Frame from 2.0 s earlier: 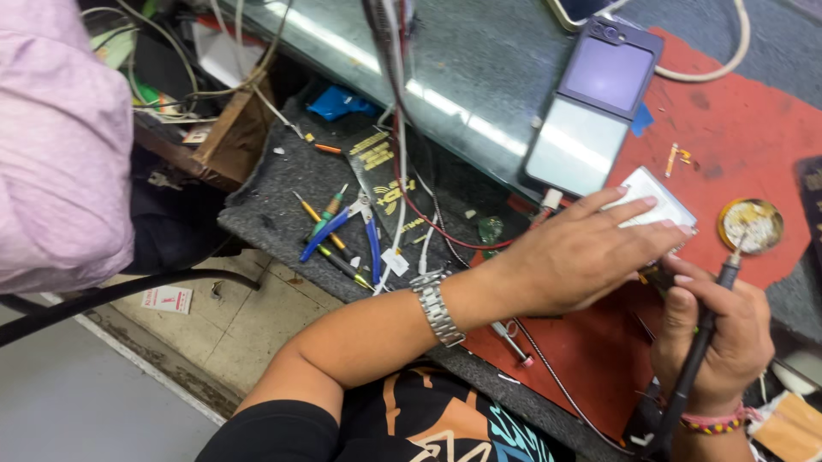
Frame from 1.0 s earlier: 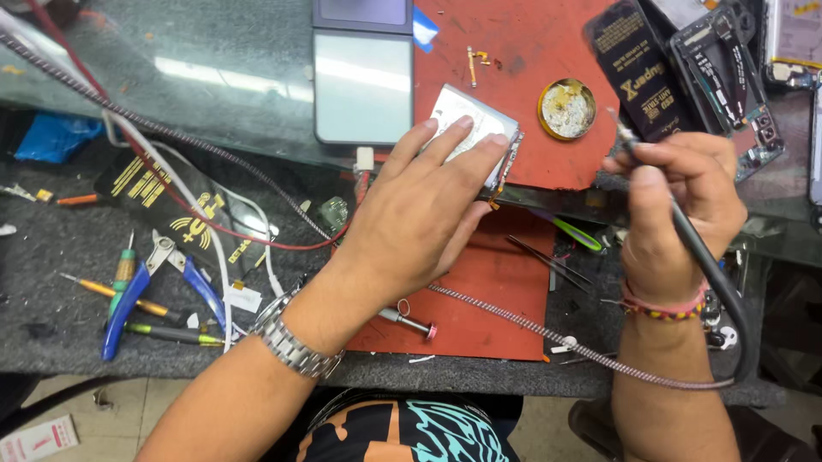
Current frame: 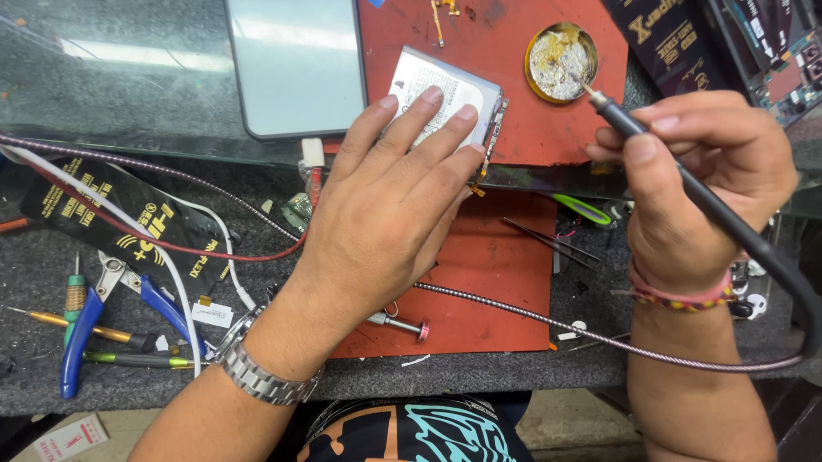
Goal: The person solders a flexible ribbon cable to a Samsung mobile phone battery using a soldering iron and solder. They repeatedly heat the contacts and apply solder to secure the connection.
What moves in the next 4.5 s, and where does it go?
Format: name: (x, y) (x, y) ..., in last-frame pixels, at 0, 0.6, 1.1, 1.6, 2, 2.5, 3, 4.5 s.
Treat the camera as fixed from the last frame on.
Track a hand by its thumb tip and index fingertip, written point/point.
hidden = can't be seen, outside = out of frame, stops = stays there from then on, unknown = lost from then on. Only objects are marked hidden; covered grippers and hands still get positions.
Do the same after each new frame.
black soldering iron: (681, 173) (636, 218) (645, 206) (610, 230) (626, 221) (618, 221) (619, 216) (598, 223)
left hand: (459, 185)/(473, 151) (453, 187)/(461, 148) (449, 203)/(454, 92) (450, 197)/(458, 100) (452, 197)/(470, 117) (432, 182)/(472, 144) (444, 182)/(464, 138) (487, 211)/(465, 168)
right hand: (635, 143)/(657, 137) (596, 204)/(635, 192) (602, 192)/(637, 179) (548, 219)/(584, 212) (566, 201)/(606, 196) (562, 202)/(599, 197) (563, 195)/(598, 190) (542, 192)/(574, 189)

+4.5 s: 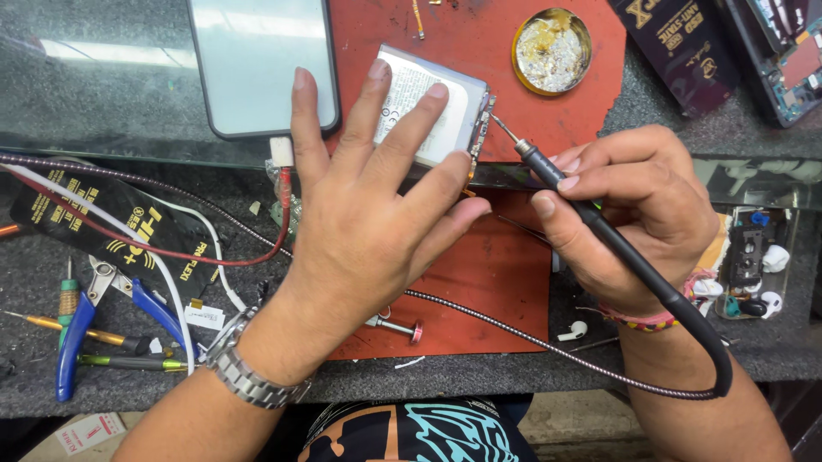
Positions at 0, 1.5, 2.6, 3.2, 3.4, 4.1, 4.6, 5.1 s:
black soldering iron: (596, 222) (593, 245) (593, 249) (589, 252) (589, 252) (587, 253) (584, 254) (594, 250)
left hand: (480, 209)/(456, 166) (463, 208)/(471, 187) (473, 216)/(474, 189) (457, 204)/(467, 193) (465, 212)/(472, 192) (468, 219)/(463, 197) (452, 206)/(472, 186) (454, 202)/(462, 187)
right hand: (537, 190)/(570, 186) (538, 235)/(561, 222) (535, 241)/(559, 229) (532, 247)/(557, 232) (531, 244)/(557, 228) (531, 242)/(555, 230) (530, 247)/(553, 230) (536, 244)/(564, 226)

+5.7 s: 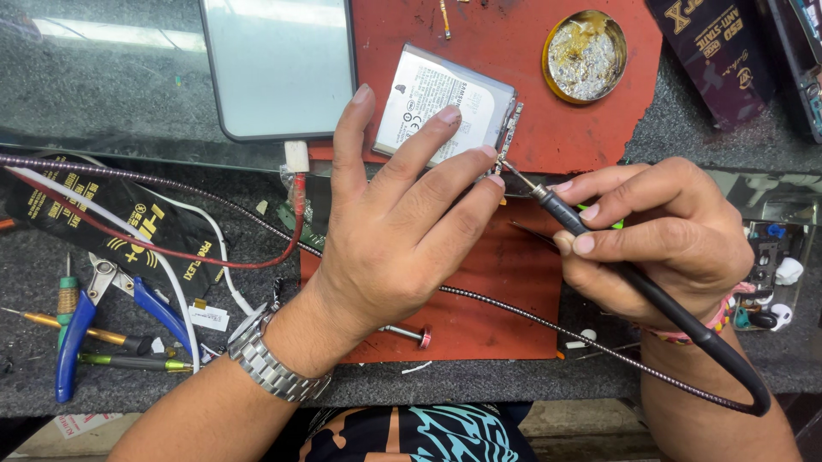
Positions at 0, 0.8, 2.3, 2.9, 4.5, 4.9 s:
black soldering iron: (618, 263) (626, 257) (645, 250) stops
narrow battery circuit strip with orange ribbon cable: (505, 144) (505, 144) (521, 167) stops
left hand: (472, 211)/(483, 189) (475, 207)/(484, 191) (485, 230)/(496, 216) (490, 227)/(497, 213) stops
right hand: (554, 252)/(583, 240) (564, 246)/(591, 236) (581, 226)/(621, 227) (577, 225)/(613, 226) (582, 223)/(618, 224) (582, 223)/(619, 220)

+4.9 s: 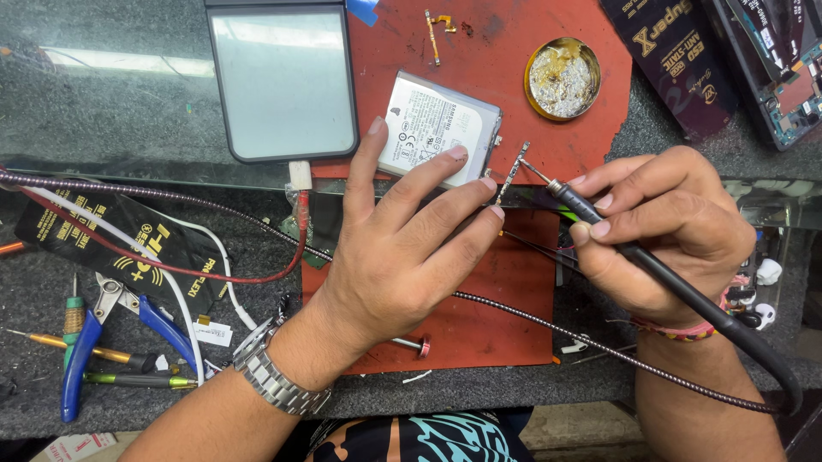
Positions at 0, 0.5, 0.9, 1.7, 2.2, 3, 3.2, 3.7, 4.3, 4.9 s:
black soldering iron: (629, 249) (630, 249) (633, 261) (625, 268) (625, 267) (627, 267) (626, 266) (627, 267) (633, 255) (635, 252)
narrow battery circuit strip with orange ribbon cable: (510, 176) (510, 176) (512, 174) (512, 171) (512, 169) (513, 167) (513, 168) (513, 167) (512, 162) (518, 151)
right hand: (571, 230)/(605, 226) (570, 230)/(605, 226) (573, 241)/(604, 244) (567, 252)/(597, 254) (567, 254)/(596, 255) (568, 249)/(595, 250) (568, 250)/(595, 251) (567, 250)/(595, 251) (576, 238)/(607, 238) (573, 229)/(606, 229)

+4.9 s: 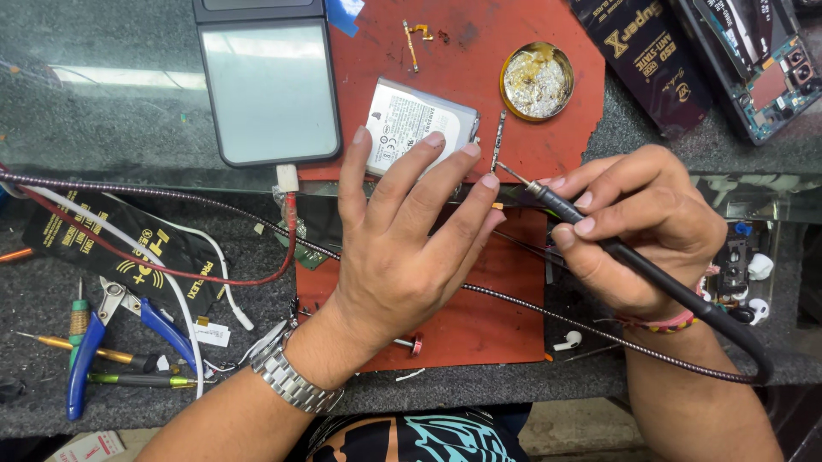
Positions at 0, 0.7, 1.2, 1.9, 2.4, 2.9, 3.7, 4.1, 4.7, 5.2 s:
black soldering iron: (616, 248) (621, 233) (645, 220) (638, 234) (597, 188) (610, 223) (654, 202) (640, 212) (657, 180) (664, 175)
silver Samsung phone battery: (420, 131) (419, 135) (425, 165) (405, 229) (412, 238) (404, 230) (390, 255) (387, 249) stops
narrow battery circuit strip with orange ribbon cable: (496, 151) (478, 191) stops
red rubber work mat with torn edge: (470, 81) (470, 81) (470, 81) (470, 81) (464, 75) (463, 97) stops
left hand: (493, 217)/(491, 182) (441, 212)/(438, 124) (413, 193)/(413, 160) (407, 226)/(399, 225) (409, 234)/(400, 233) (408, 226)/(396, 229) (391, 233)/(374, 247) (388, 232)/(370, 244) (388, 227)/(371, 239) (388, 225)/(372, 236)
right hand: (557, 227)/(588, 226) (571, 215)/(608, 213) (593, 200)/(627, 196) (576, 220)/(601, 195) (547, 162)/(577, 183) (547, 251)/(578, 207) (606, 179)/(631, 175) (587, 177)/(611, 183) (606, 152)/(626, 150) (609, 145)/(626, 141)

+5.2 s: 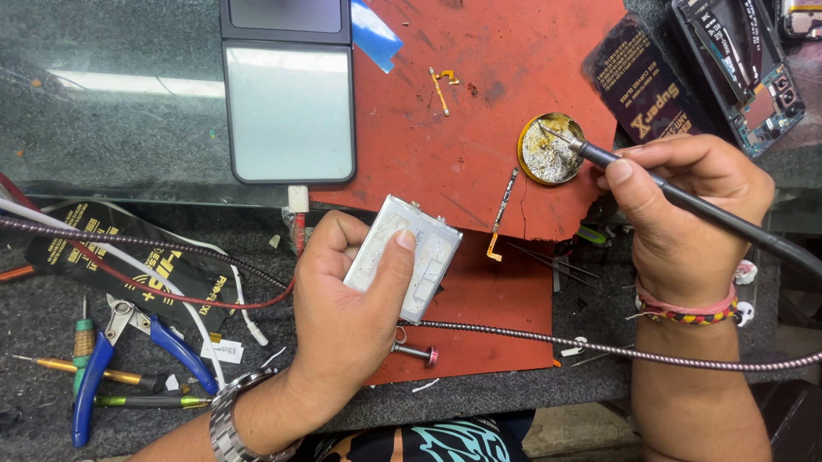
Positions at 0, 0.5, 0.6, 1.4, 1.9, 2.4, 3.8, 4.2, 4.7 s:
black soldering iron: (668, 191) (654, 195) (655, 206) (574, 284) (573, 294) (572, 294) (563, 278) (618, 239) (642, 241)
silver Samsung phone battery: (403, 258) (408, 257) (417, 259) (415, 266) (415, 267) (415, 266) (423, 264) (441, 262) (418, 284)
left hand: (404, 238)/(387, 249) (409, 238)/(392, 250) (416, 243)/(399, 252) (417, 247)/(400, 261) (417, 249)/(400, 259) (417, 249)/(400, 258) (425, 255)/(407, 263) (388, 249)/(418, 238) (453, 370)/(449, 258)
right hand: (616, 163)/(631, 159) (610, 174)/(627, 167) (606, 191)/(626, 180) (522, 280)/(539, 267) (528, 295)/(539, 276) (523, 295)/(535, 280) (512, 267)/(537, 256) (592, 237)/(621, 216) (619, 237)/(645, 207)

